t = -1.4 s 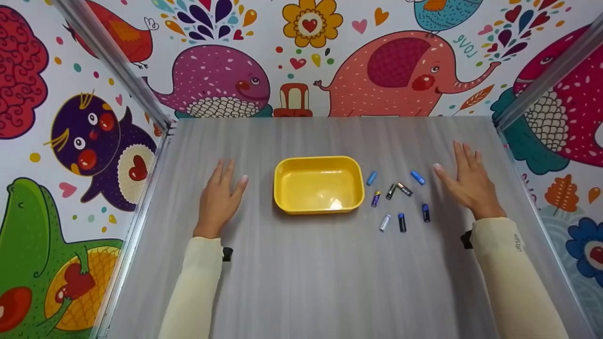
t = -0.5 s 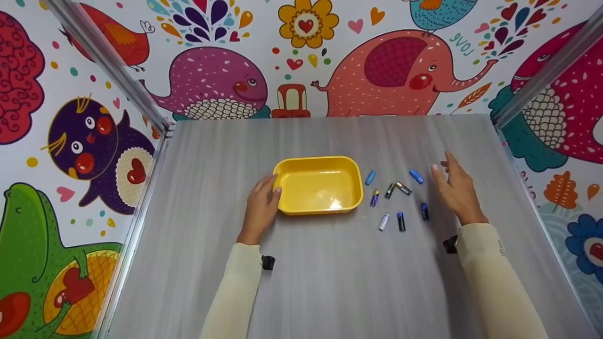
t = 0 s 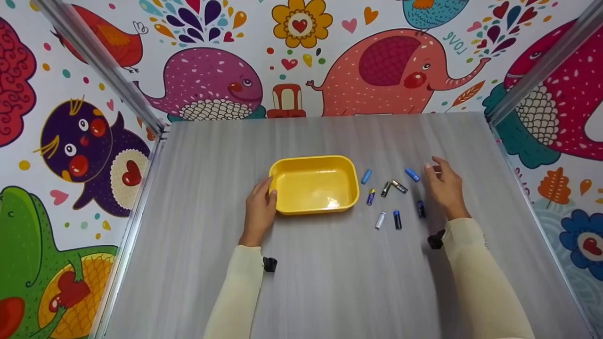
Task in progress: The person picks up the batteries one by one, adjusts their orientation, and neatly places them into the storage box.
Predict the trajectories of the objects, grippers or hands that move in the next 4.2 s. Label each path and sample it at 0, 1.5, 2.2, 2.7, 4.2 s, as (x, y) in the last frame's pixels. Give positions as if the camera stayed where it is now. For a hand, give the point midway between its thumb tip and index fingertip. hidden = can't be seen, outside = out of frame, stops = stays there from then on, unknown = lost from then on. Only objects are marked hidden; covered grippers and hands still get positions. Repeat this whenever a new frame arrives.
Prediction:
right hand: (430, 165) (416, 173) (410, 179) (410, 181) (407, 183)

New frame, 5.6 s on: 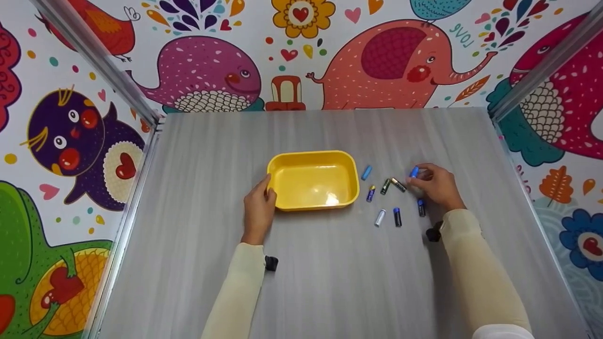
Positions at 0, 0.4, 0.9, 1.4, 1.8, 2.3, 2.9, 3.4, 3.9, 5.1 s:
bright blue battery: (415, 172) (408, 165) (386, 160) (360, 159) (337, 160) (310, 168) (288, 179) (283, 180) (281, 185) (278, 188)
right hand: (410, 178) (402, 171) (380, 165) (356, 163) (333, 165) (305, 175) (284, 186) (279, 188) (278, 192) (281, 185)

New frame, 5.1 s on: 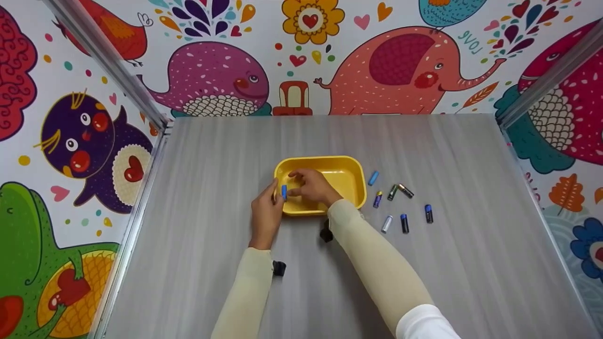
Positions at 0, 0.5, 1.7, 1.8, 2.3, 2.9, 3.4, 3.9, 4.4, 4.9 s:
black battery with blue end: (429, 214) (429, 214) (429, 214) (429, 214) (429, 214) (429, 213) (429, 214) (429, 213) (419, 205) (394, 187)
right hand: (288, 190) (317, 174) (423, 186) (425, 191) (427, 210) (425, 217) (425, 220) (425, 218) (417, 211) (390, 192)

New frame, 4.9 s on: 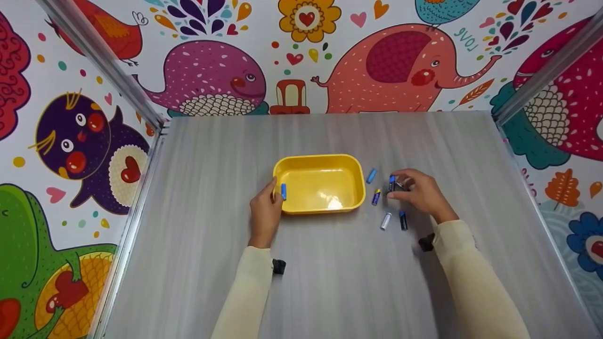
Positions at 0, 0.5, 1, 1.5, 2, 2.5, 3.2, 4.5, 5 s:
black battery with blue end: (392, 184) (355, 170) (323, 167) (300, 176) (290, 183) (288, 188) stops
right hand: (389, 189) (353, 176) (321, 172) (297, 182) (287, 191) (287, 195) (288, 197) (289, 191) (302, 181)

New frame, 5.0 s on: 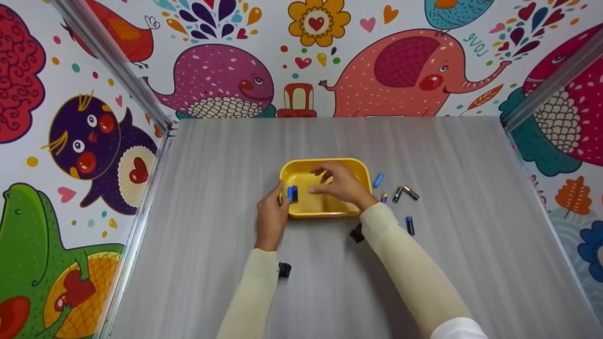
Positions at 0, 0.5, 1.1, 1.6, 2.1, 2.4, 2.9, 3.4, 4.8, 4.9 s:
black battery with blue end: (410, 225) (410, 225) (410, 225) (410, 225) (410, 225) (410, 226) (410, 226) (411, 223) (359, 182) (349, 180)
right hand: (309, 185) (351, 178) (393, 195) (409, 214) (407, 226) (407, 229) (407, 232) (407, 230) (356, 189) (347, 186)

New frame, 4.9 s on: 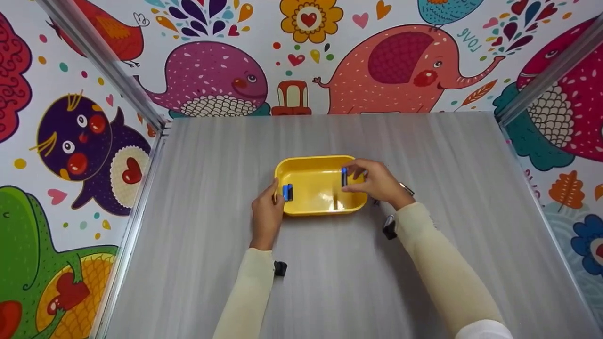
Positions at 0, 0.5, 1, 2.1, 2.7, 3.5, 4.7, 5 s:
black battery with blue end: (344, 177) (314, 171) (300, 178) (294, 189) stops
right hand: (342, 184) (312, 177) (298, 184) (293, 195) (293, 197) (291, 192) (385, 185) (402, 188)

